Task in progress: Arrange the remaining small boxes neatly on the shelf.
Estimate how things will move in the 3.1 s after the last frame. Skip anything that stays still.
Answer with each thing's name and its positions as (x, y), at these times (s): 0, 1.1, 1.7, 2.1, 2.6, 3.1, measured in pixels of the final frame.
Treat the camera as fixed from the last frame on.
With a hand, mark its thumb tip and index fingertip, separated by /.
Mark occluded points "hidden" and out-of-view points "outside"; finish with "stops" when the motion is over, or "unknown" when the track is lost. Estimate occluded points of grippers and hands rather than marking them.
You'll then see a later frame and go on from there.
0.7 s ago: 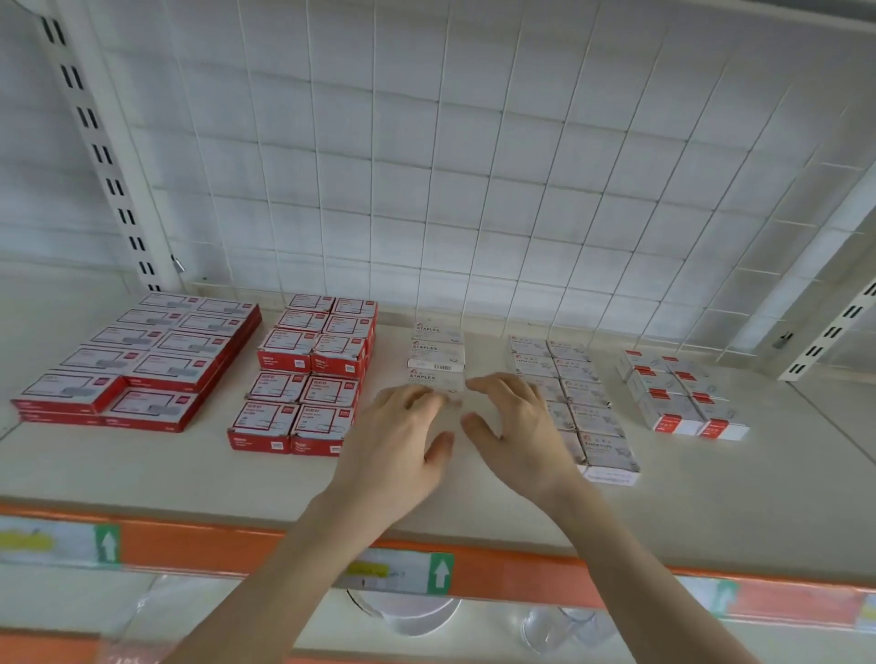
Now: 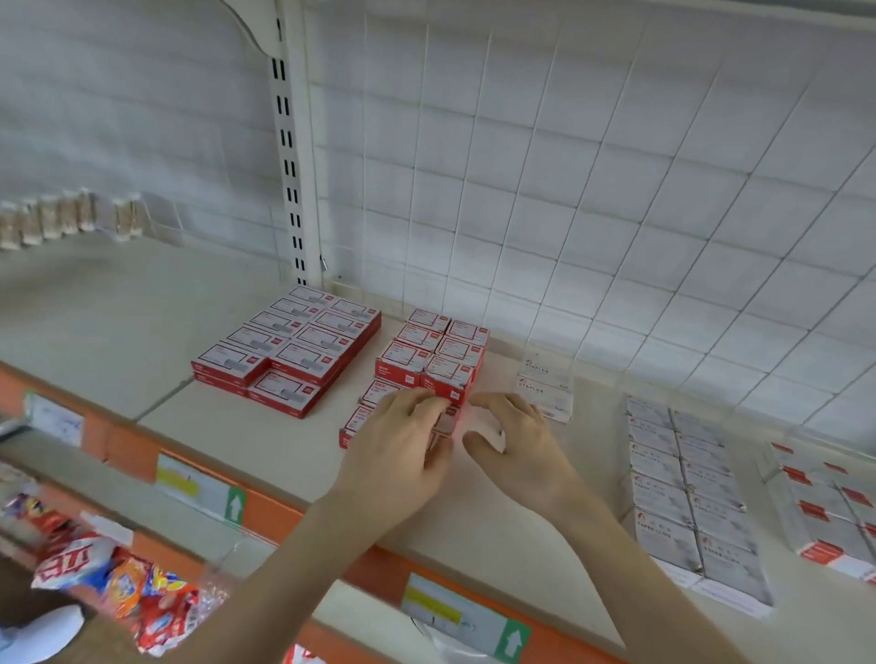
left hand: (445, 446)/(444, 414) (428, 376)/(417, 333) (430, 377)/(407, 318) (432, 355)/(426, 313) (444, 345)/(438, 315) (437, 359)/(433, 328)
right hand: (466, 423)/(459, 380) (433, 385)/(451, 351) (435, 388)/(450, 356) (458, 342)/(455, 336) (459, 340)/(475, 329) (443, 347)/(463, 332)

